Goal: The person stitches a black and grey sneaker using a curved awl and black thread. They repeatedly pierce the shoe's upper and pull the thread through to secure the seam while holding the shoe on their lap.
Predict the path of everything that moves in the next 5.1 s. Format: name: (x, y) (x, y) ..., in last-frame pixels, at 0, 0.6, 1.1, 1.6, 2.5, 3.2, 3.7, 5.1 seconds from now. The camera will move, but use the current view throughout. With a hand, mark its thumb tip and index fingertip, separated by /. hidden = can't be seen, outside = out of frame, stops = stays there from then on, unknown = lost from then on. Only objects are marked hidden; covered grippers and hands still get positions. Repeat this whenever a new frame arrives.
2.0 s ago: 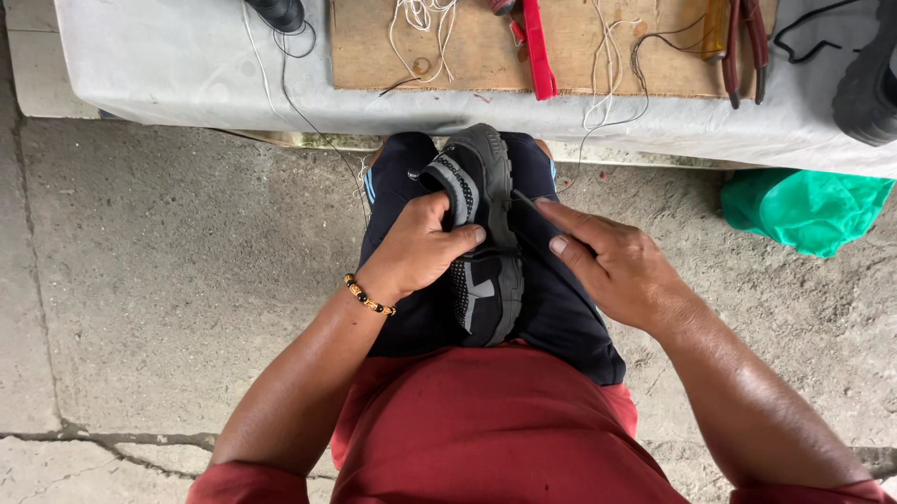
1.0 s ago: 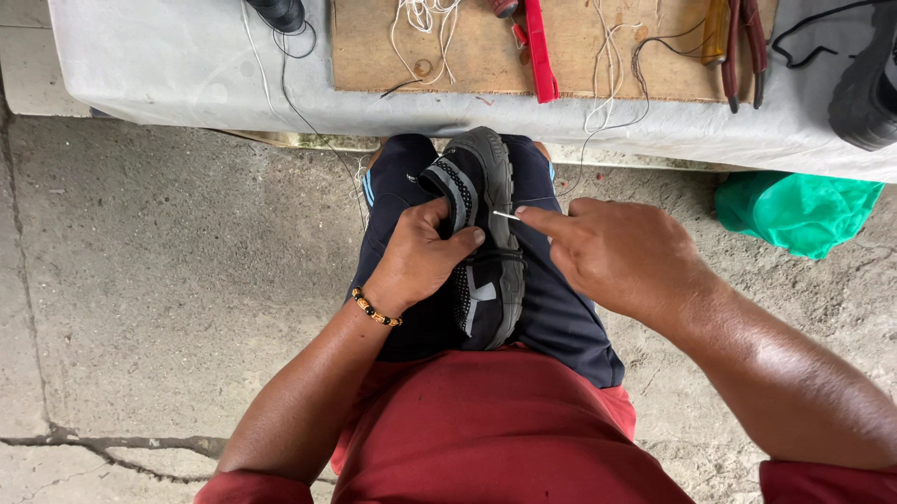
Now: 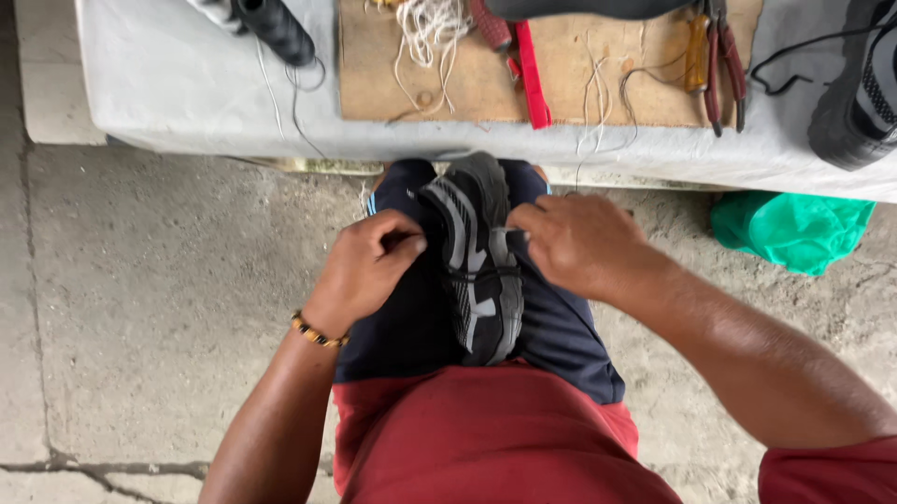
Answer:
stitching awl with dark handle: (540, 234) (546, 234) (543, 236) (557, 224) (538, 223) (602, 260) (662, 245) (536, 230)
black stitching thread: (631, 115) (631, 115) (631, 115) (625, 115) (626, 121) (558, 217) (627, 149) (642, 151)
left hand: (420, 239)/(423, 230) (443, 230)/(458, 222) (454, 242)/(469, 234) (458, 243)/(467, 241) (386, 225)/(387, 216) (442, 236)/(438, 226) (463, 233)/(471, 228) (458, 239)/(459, 250)
right hand: (527, 241)/(520, 226) (509, 231)/(513, 226) (504, 231)/(510, 233) (495, 231)/(553, 237) (529, 222)/(518, 219) (597, 232)/(574, 224) (707, 173)/(691, 131) (505, 227)/(499, 218)

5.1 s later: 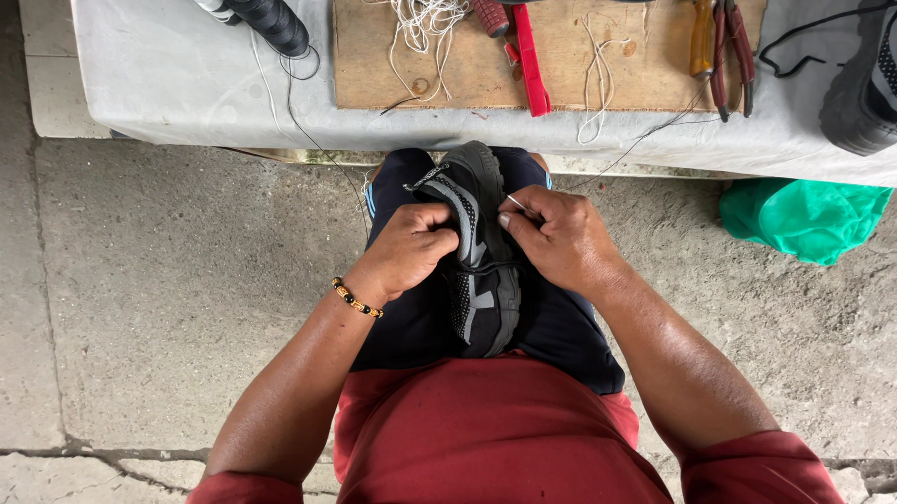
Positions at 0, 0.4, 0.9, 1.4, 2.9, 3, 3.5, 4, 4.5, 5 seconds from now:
stitching awl with dark handle: (538, 218) (545, 209) (541, 247) (537, 248) (536, 228) (538, 231) (544, 229) (561, 218) (549, 247) (546, 220)
left hand: (459, 228)/(459, 239) (455, 240)/(468, 241) (472, 249)/(471, 241) (467, 250)/(469, 240) (447, 224)/(442, 216) (415, 231)/(419, 221) (456, 231)/(470, 224) (462, 228)/(473, 216) (415, 221)/(419, 214) (401, 215)/(403, 195)
right hand: (506, 215)/(500, 206) (516, 207)/(514, 193) (544, 252)/(520, 217) (552, 252)/(522, 230) (537, 225)/(513, 219) (529, 228)/(510, 220) (508, 226)/(509, 220) (499, 236)/(553, 229) (534, 233)/(521, 240) (533, 219)/(522, 219)

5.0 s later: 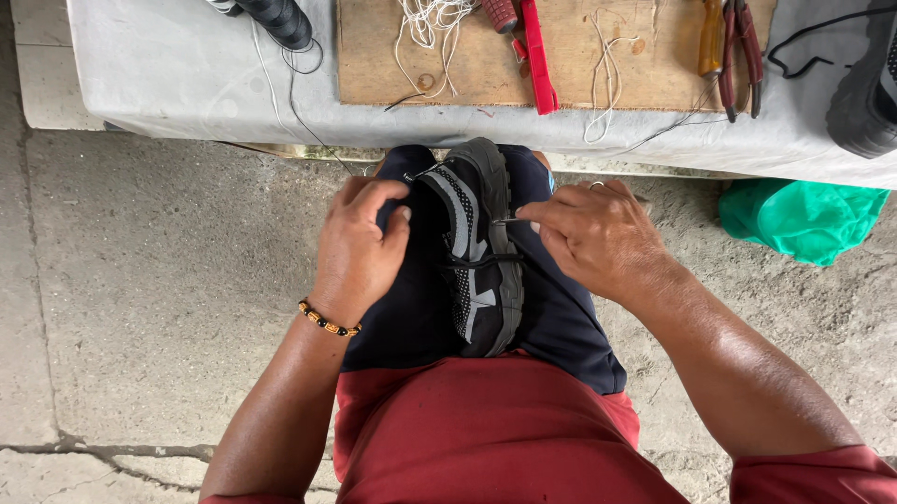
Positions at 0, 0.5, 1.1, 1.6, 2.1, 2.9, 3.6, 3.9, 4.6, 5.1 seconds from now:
stitching awl with dark handle: (549, 218) (653, 255) (544, 218) (553, 225) (531, 227) (536, 251) (538, 254) (533, 245) (540, 237) (543, 237)
black stitching thread: (649, 136) (599, 177) (634, 109) (561, 177) (498, 236) hidden hidden hidden hidden hidden
left hand: (402, 212)/(405, 191) (432, 233)/(445, 224) (457, 228)/(450, 222) (463, 225)/(446, 227) (420, 209)/(397, 226) (472, 253)/(470, 239) (466, 254)/(464, 245) (470, 247)/(467, 248) (414, 232)/(413, 220) (445, 223)/(458, 215)
right hand: (537, 217)/(525, 217) (687, 198)/(661, 177) (517, 220)/(516, 194) (516, 235)/(530, 206) (478, 235)/(516, 236) (550, 265)/(529, 229) (555, 262)/(524, 243) (550, 253)/(517, 243) (538, 232)/(510, 220) (509, 237)/(517, 232)

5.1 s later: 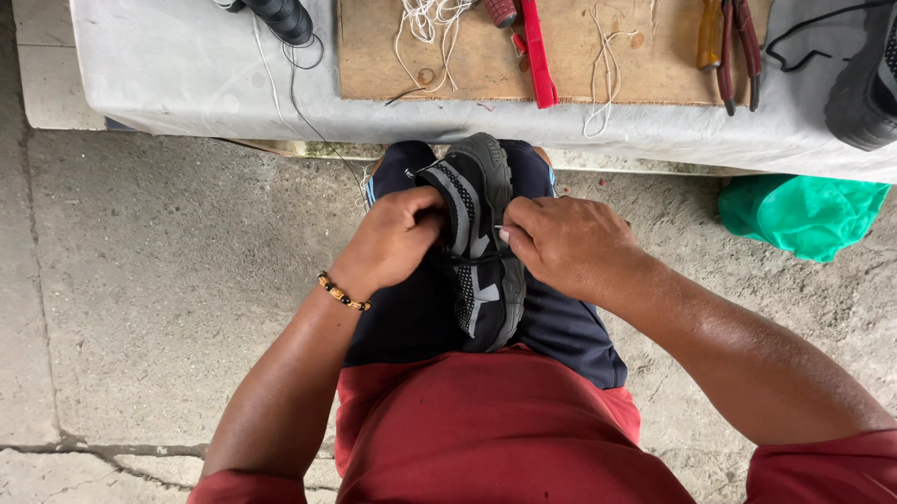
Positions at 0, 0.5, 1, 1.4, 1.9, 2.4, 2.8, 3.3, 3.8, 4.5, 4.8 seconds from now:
stitching awl with dark handle: (541, 231) (561, 217) (553, 246) (548, 221) (629, 259) (557, 222) (534, 232) (565, 236) (538, 251) stops
black stitching thread: hidden hidden hidden hidden (584, 202) (647, 133) stops
left hand: (444, 218)/(457, 210) (460, 235)/(474, 222) (429, 221)/(435, 211) (385, 203)/(387, 188) (432, 232)/(437, 217) (465, 220)/(467, 207) (445, 217)/(423, 214) (446, 214)/(435, 202) (485, 269)/(485, 238) (472, 256)/(473, 233) (472, 256)/(474, 234)
right hand: (507, 231)/(516, 226) (502, 231)/(565, 227) (538, 229)/(529, 250) (542, 218)/(528, 214) (643, 230)/(622, 217) (529, 237)/(531, 183) (481, 243)/(527, 251) (556, 209)/(552, 196) (551, 261)/(532, 232) (555, 262)/(526, 238) (556, 262)/(526, 240)

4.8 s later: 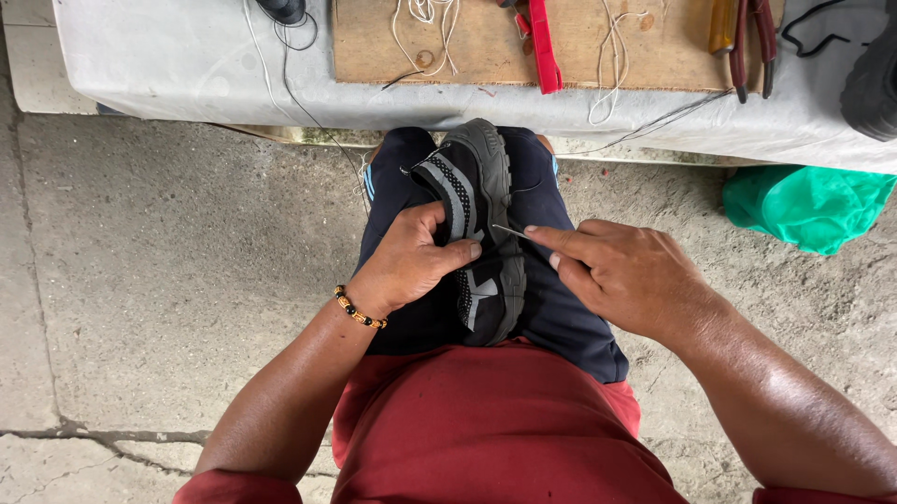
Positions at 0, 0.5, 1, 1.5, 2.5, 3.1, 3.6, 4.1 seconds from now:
stitching awl with dark handle: (541, 242) (537, 233) (541, 226) (545, 228) (561, 257) (549, 215) (617, 262) (569, 218)
black stitching thread: (656, 122) (656, 122) (656, 122) (663, 119) (658, 117) (656, 117) (570, 224) (647, 125)
left hand: (473, 247)/(475, 224) (471, 240)/(475, 228) (456, 213)/(446, 203) (427, 194)/(443, 187) (466, 221)/(475, 216) (385, 190)/(384, 173) (431, 219)/(441, 215) (458, 218)/(462, 213)
right hand: (560, 254)/(529, 231) (550, 245)/(514, 225) (550, 230)/(515, 211) (515, 223)/(518, 221) (542, 235)/(534, 258) (548, 210)/(534, 210) (620, 235)/(597, 216) (547, 220)/(543, 176)

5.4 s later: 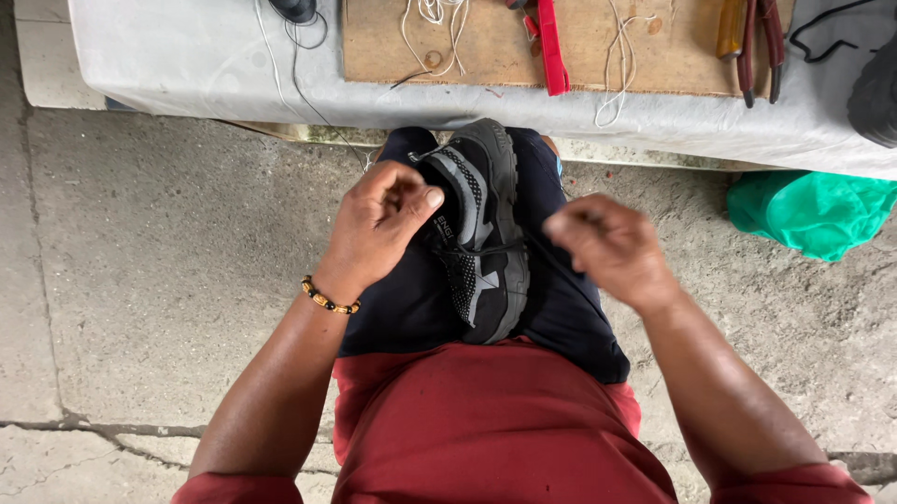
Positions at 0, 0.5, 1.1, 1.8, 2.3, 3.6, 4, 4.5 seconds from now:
black and grey sneaker: (482, 230) (466, 201) (410, 126) (385, 106) (420, 183) (469, 223) (476, 247) (475, 239)
stitching awl with dark handle: (591, 231) (538, 271) (516, 355) (585, 253) (559, 237) (595, 276) (542, 255) (541, 253)
black stitching thread: hidden hidden (436, 291) hidden hidden (558, 139) stops
left hand: (438, 192)/(423, 191) (494, 196)/(457, 238) (450, 140)/(405, 180) (451, 156)/(391, 183) (459, 195)/(411, 226) (476, 195)/(460, 219) (486, 260)/(488, 238) (475, 251)/(476, 230)
right hand: (551, 218)/(554, 224) (507, 263)/(510, 235) (472, 364)/(473, 345) (535, 244)/(533, 225) (520, 224)/(516, 234) (602, 247)/(601, 217) (548, 266)/(528, 224) (559, 262)/(528, 240)

